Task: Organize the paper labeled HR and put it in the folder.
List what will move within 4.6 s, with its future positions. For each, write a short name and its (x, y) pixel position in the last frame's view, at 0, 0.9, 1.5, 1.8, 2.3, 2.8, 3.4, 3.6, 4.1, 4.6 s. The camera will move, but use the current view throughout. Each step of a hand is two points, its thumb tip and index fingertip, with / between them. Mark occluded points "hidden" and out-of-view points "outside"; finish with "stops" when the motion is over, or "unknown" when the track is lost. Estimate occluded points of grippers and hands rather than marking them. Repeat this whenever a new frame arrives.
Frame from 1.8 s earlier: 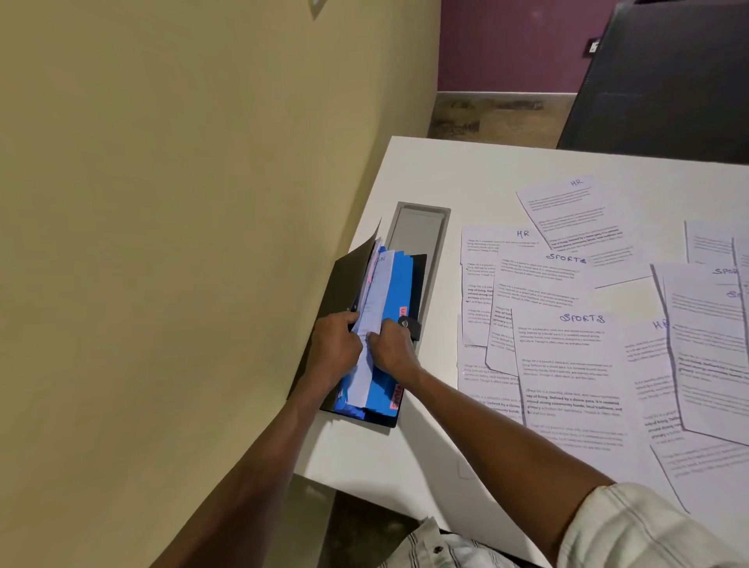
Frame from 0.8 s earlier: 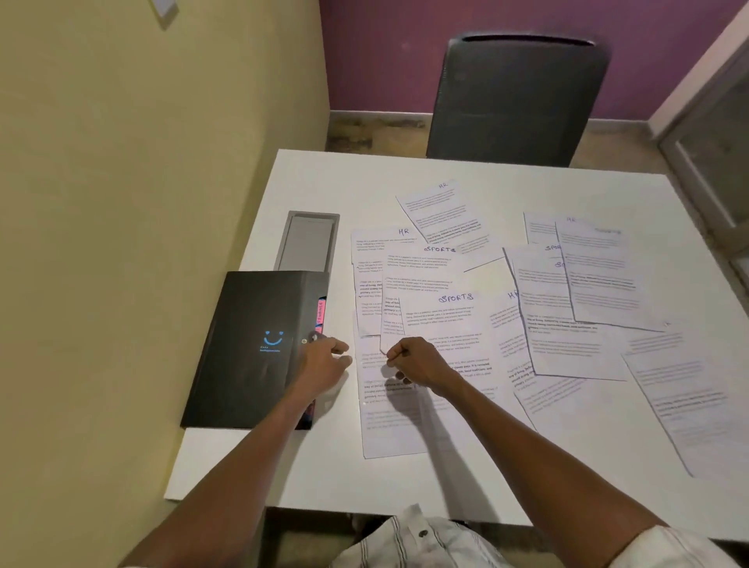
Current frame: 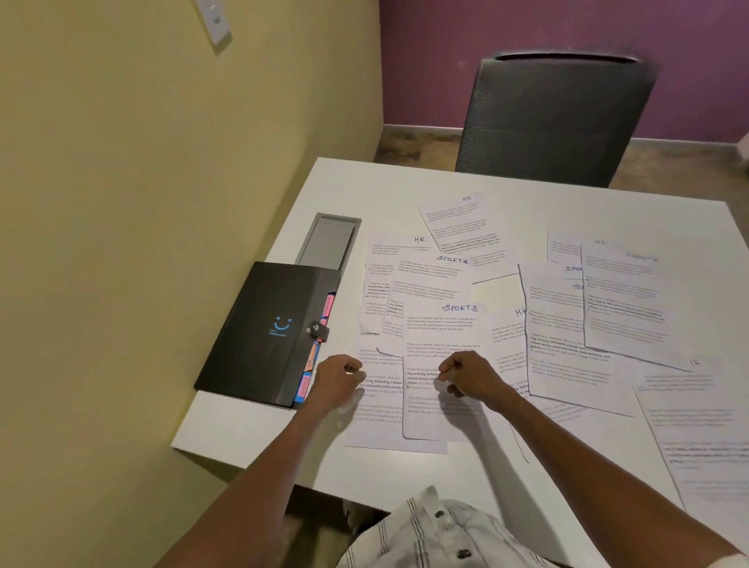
printed sheet labeled HR: (382, 279) (382, 279) (382, 279) (382, 277) (395, 251) (404, 232) (421, 272) (413, 273) (407, 260) (394, 255)
printed sheet labeled HR: (468, 234) (468, 234) (468, 234) (468, 234) (468, 234) (468, 234) (468, 234) (468, 234) (469, 237) (477, 197)
left hand: (361, 374)/(358, 369) (393, 372)/(378, 360) (361, 320)/(352, 308) (363, 304)/(354, 293) (369, 270)/(371, 285) (372, 247)/(378, 264) (398, 251)/(403, 249) (393, 250)/(398, 245) (389, 237)/(392, 233) (378, 235)/(381, 231)
right hand: (456, 376)/(445, 377) (497, 384)/(489, 381) (448, 335)/(441, 317) (459, 362)/(447, 339) (459, 358)/(447, 337) (455, 266)/(464, 270) (457, 281)/(456, 279) (471, 272)/(477, 272) (491, 250)/(518, 242) (510, 218)/(511, 220)

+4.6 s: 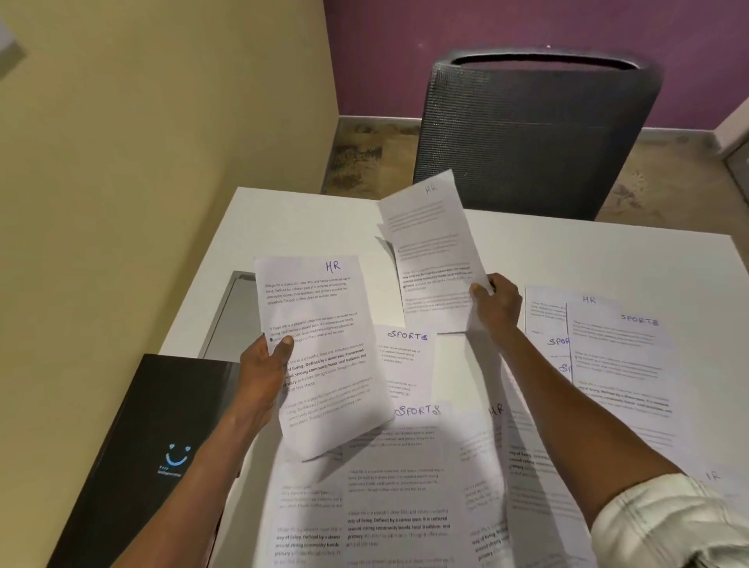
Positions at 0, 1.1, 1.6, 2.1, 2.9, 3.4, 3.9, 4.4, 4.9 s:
printed sheet labeled HR: (435, 255) (419, 463) (456, 434) (445, 485) (421, 472) (347, 498) (358, 511) (370, 514) (351, 497)
printed sheet labeled HR: (486, 486) (486, 486) (486, 486) (486, 486) (486, 486) (500, 528) (493, 552) (477, 541) (471, 542)
left hand: (294, 341)/(300, 331) (375, 427)/(398, 432) (434, 476)/(403, 438) (423, 515)/(397, 479) (396, 502)/(393, 477) (312, 535)/(312, 504) (322, 537)/(322, 510) (329, 533)/(332, 510) (308, 523)/(313, 495)
right hand: (477, 288)/(479, 292) (490, 458)/(485, 439) (552, 493)/(551, 458) (513, 512)/(513, 485) (520, 536)/(512, 521) outside outside outside outside

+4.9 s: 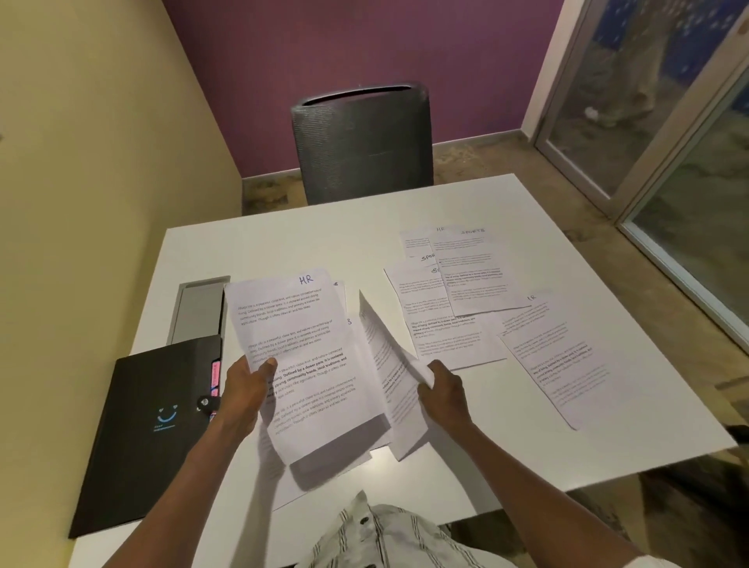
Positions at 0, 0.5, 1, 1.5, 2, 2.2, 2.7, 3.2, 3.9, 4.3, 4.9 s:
printed sheet labeled HR: (396, 375) (389, 311) (380, 337) (420, 307) (432, 337) (430, 334) (421, 324) (417, 324) (427, 318) (440, 311) (430, 309)
printed sheet labeled HR: (559, 357) (559, 357) (559, 357) (559, 357) (559, 357) (559, 357) (559, 357) (551, 360) (561, 348) (596, 296) (526, 270)
left hand: (274, 362)/(274, 351) (272, 352)/(275, 337) (349, 341)/(354, 338) (398, 299)/(398, 304) (421, 345)/(415, 345) (419, 339)/(413, 341) (407, 327)/(402, 324) (406, 322)/(399, 316) (412, 314)/(408, 307) (420, 306)/(418, 300) (439, 299)/(439, 294)
right hand: (425, 388)/(427, 380) (430, 336)/(439, 328) (425, 347)/(455, 323) (465, 312)/(466, 299) (473, 339)/(474, 320) (472, 332)/(471, 318) (476, 337)/(479, 335) (571, 346)/(588, 336) (596, 332)/(600, 329) (641, 271)/(631, 272) (564, 256)/(560, 254)

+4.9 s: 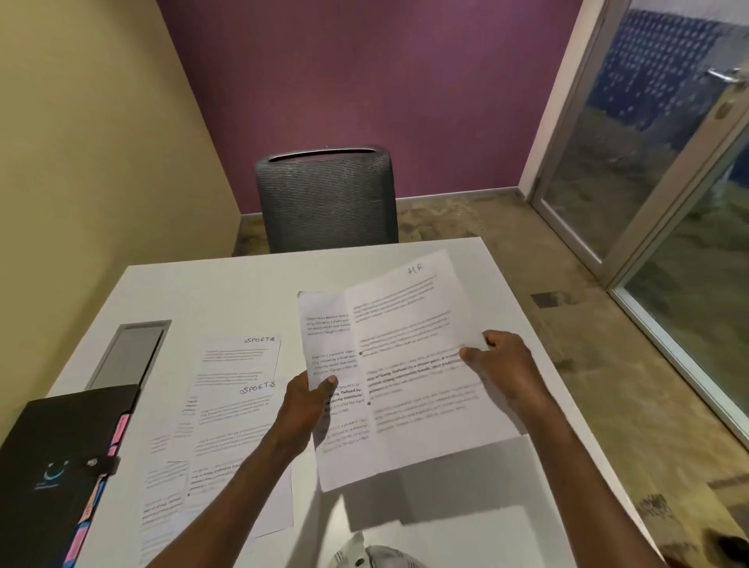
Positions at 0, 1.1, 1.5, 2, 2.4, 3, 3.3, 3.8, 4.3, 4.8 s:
printed sheet labeled HR: (427, 357) (363, 405) (347, 410) (325, 395) (295, 377) (278, 353) (289, 340) (298, 343) (292, 337) (281, 330)
printed sheet labeled HR: (371, 299) (371, 299) (371, 299) (371, 299) (371, 299) (371, 299) (367, 301) (366, 300) (361, 291) (358, 277)
left hand: (335, 379)/(340, 373) (328, 410)/(325, 405) (330, 420)/(325, 420) (294, 384)/(294, 388) (261, 364)/(262, 365) (254, 342)/(253, 350) (265, 331)/(263, 339) (274, 331)/(270, 345) (269, 323)/(270, 329) (256, 317)/(258, 317)
right hand: (462, 348)/(461, 345) (396, 421)/(399, 402) (392, 421)/(393, 405) (367, 374)/(371, 384) (378, 353)/(375, 358) (398, 286)/(397, 282) (405, 293)/(408, 283) (404, 285)/(400, 283) (397, 286)/(398, 281) (391, 259)/(387, 259)

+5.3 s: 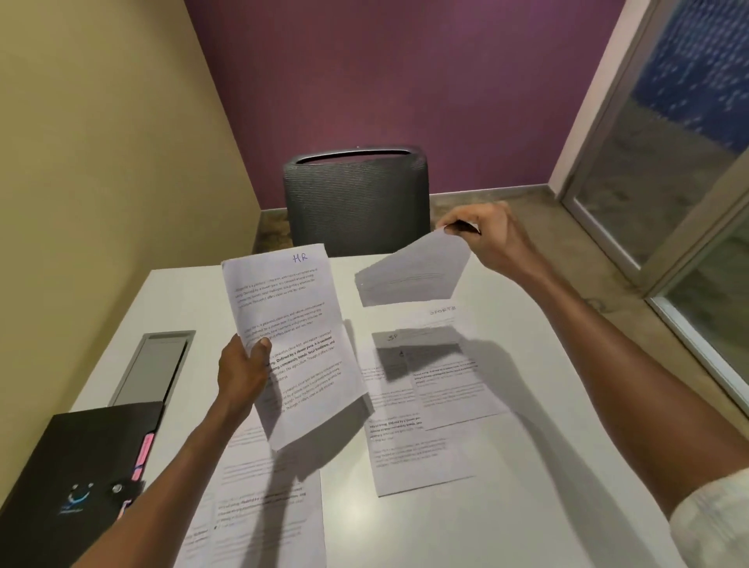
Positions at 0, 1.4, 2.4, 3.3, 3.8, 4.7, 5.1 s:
printed sheet labeled HR: (415, 272) (413, 421) (404, 438) (174, 439) (136, 465) (144, 469) (141, 459)
printed sheet labeled HR: (201, 533) (201, 533) (201, 533) (201, 533) (201, 533) (282, 549) (279, 520)
printed sheet labeled SPORTS: (263, 504) (263, 504) (263, 504) (250, 504) (241, 489) (107, 547) (107, 547)
left hand: (264, 340)/(264, 339) (351, 375)/(382, 394) (369, 451)/(366, 441) (128, 453)/(134, 439) (85, 483)/(93, 467) (98, 482)/(105, 465) (96, 471)/(102, 455)
right hand: (454, 229)/(440, 226) (440, 399)/(446, 384) (440, 460)/(442, 440) (278, 560)/(273, 525) (327, 527)/(326, 500) (287, 559)/(308, 533) (261, 559)/(268, 544)

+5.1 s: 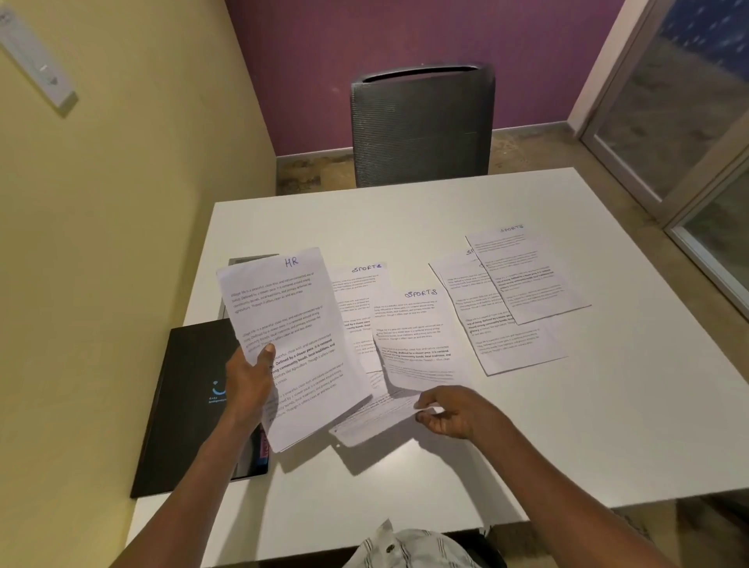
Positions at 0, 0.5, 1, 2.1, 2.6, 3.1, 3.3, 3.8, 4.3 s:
printed sheet labeled HR: (293, 345) (283, 337) (332, 342) (374, 347) hidden hidden hidden hidden hidden
printed sheet labeled HR: (380, 412) (495, 354) (634, 275) (608, 285) (648, 268) (713, 243) (708, 212) (711, 250) (675, 260)
left hand: (272, 348)/(267, 339) (266, 340)/(258, 332) (312, 350)/(299, 344) (356, 343)/(350, 337) (430, 339)/(435, 329) (479, 273)/(479, 282) (488, 263)/(485, 259) (488, 304)/(473, 298) (486, 317)/(470, 312)
right hand: (418, 414)/(417, 405) (484, 373)/(455, 358) (557, 340)/(546, 329) (543, 339)/(541, 336) (522, 324)/(526, 317) (539, 295)/(539, 280) (556, 268)/(558, 253) (542, 301)/(545, 289) (531, 311)/(530, 299)

